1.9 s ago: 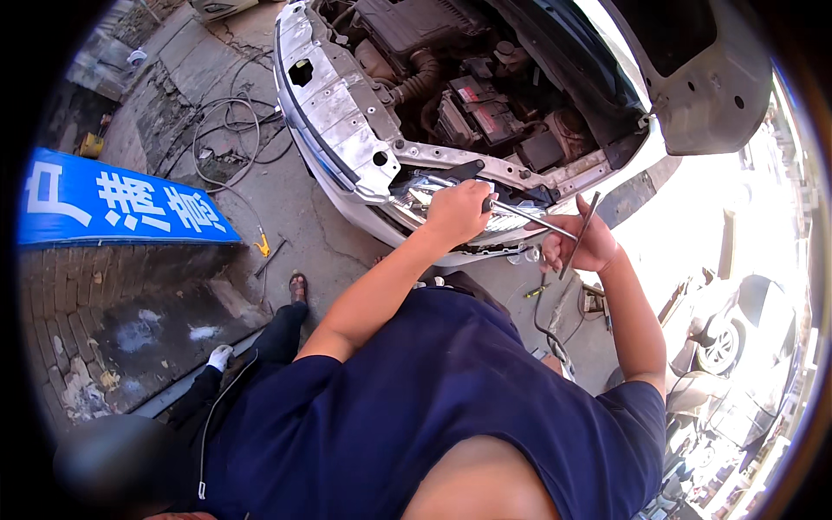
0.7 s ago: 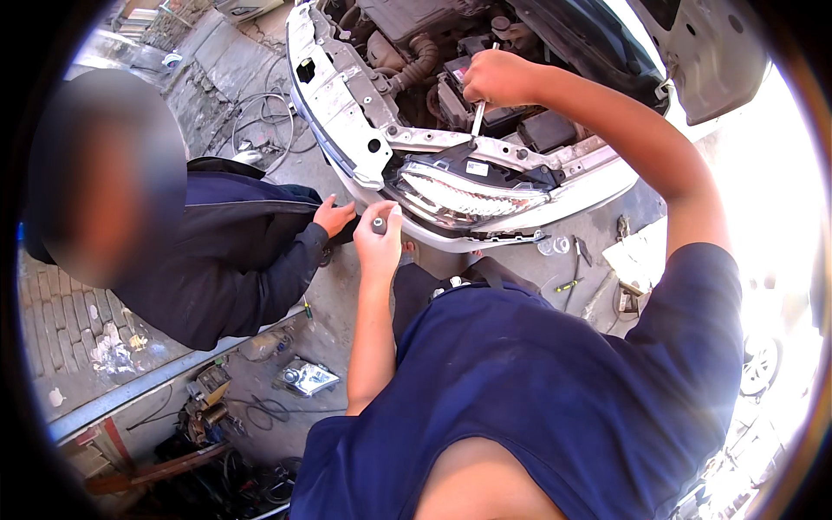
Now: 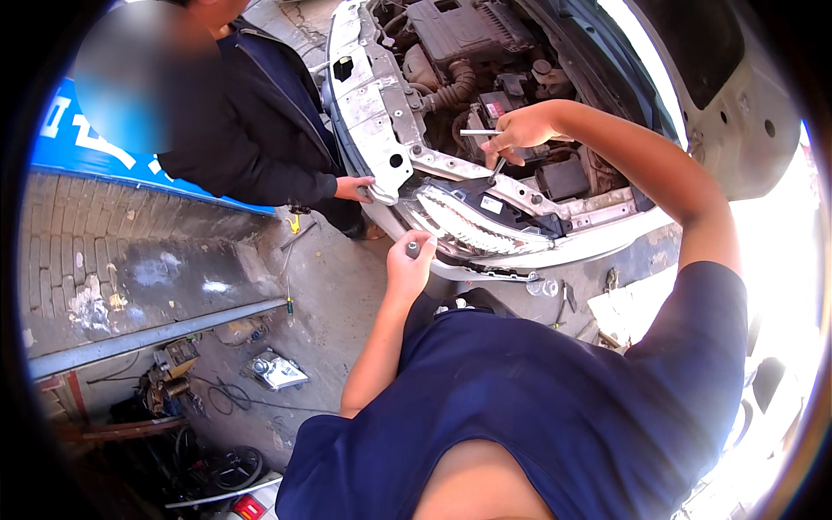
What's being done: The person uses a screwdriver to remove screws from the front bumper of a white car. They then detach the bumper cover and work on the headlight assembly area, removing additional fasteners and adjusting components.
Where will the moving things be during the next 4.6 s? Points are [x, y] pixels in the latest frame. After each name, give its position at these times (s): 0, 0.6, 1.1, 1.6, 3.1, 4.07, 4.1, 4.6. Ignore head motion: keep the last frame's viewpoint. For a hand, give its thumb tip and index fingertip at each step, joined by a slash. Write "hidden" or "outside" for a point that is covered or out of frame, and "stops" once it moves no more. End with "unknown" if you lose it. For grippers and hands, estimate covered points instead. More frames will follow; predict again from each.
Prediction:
metal T-handle socket wrench: [501, 148] [506, 154] [562, 151] [537, 444] [483, 511] stops
black-handled screwdriver: [412, 248] [390, 256] [371, 240] [385, 244] hidden [408, 423] [403, 424] [324, 376]
left hand: [433, 241]/[433, 242] [405, 236]/[404, 238] [393, 233]/[392, 236] [391, 254]/[389, 251] [548, 453]/[559, 446] [413, 459]/[420, 455] [406, 459]/[413, 455] [350, 409]/[354, 401]
right hand: [482, 149]/[523, 165] [481, 120]/[501, 140] [513, 108]/[532, 145] [525, 494]/[522, 476] [539, 484]/[545, 480] [436, 500]/[440, 499] [427, 500]/[431, 500] [375, 501]/[378, 501]

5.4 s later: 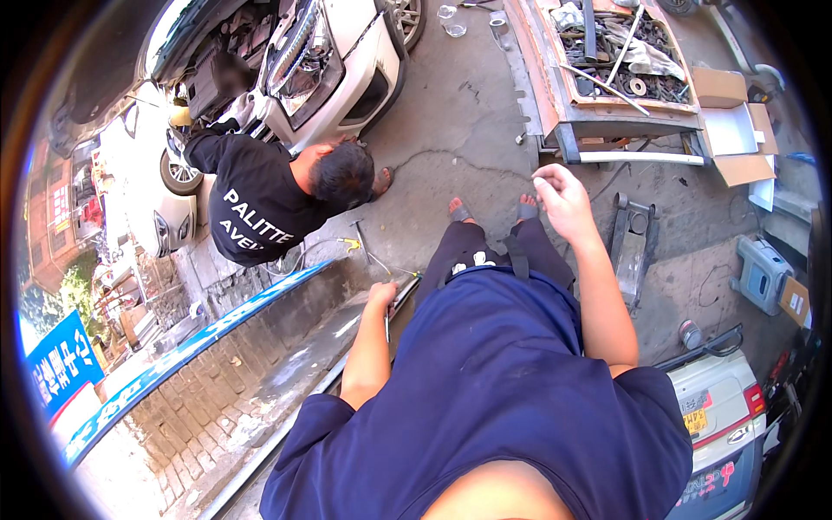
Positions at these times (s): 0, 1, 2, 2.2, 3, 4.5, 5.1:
black-handled screwdriver: [387, 316] [419, 321] [366, 171] [385, 78] [385, 56] [377, 93] [389, 146]
left hand: [396, 284]/[395, 291] [420, 299]/[420, 308] [369, 164]/[364, 161] [386, 80]/[376, 69] [402, 40]/[394, 28] [403, 72]/[384, 65] [409, 122]/[399, 125]
right hand: [537, 181]/[534, 179] [438, 153]/[439, 154] [398, 3]/[403, 4] [388, 8]/[400, 3] [391, 5]/[400, 4] [408, 4]/[424, 6] [448, 45]/[444, 49]

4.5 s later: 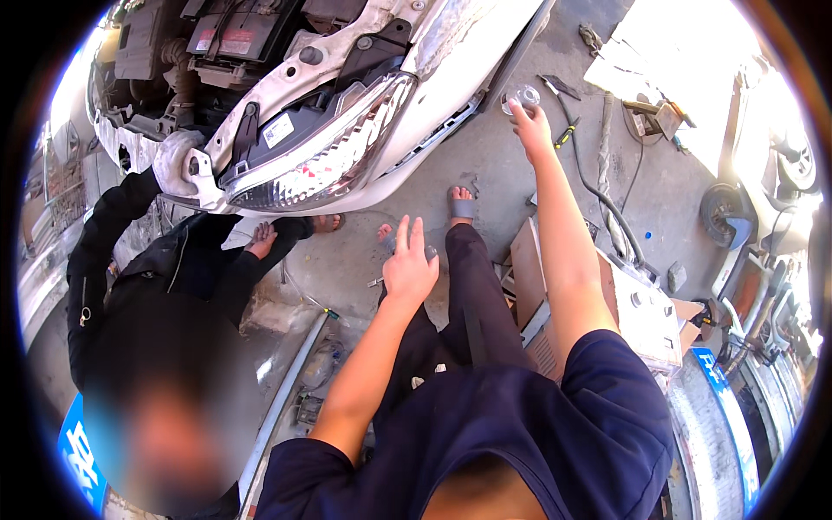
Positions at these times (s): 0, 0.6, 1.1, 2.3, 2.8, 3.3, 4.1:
black-handled screwdriver: [387, 276] [374, 340] hidden [275, 426] [255, 400] [344, 399] [278, 393]
left hand: [432, 256]/[415, 220] [406, 330]/[393, 318] [347, 385]/[338, 376] [255, 419]/[256, 410] [256, 407]/[252, 390] [220, 342]/[220, 324] [339, 82]/[324, 72]
right hand: [509, 101]/[519, 105] [504, 235]/[496, 238] [456, 368]/[451, 367] [302, 447]/[295, 427] [261, 407]/[269, 399] [332, 401]/[339, 397] [288, 380]/[287, 384]

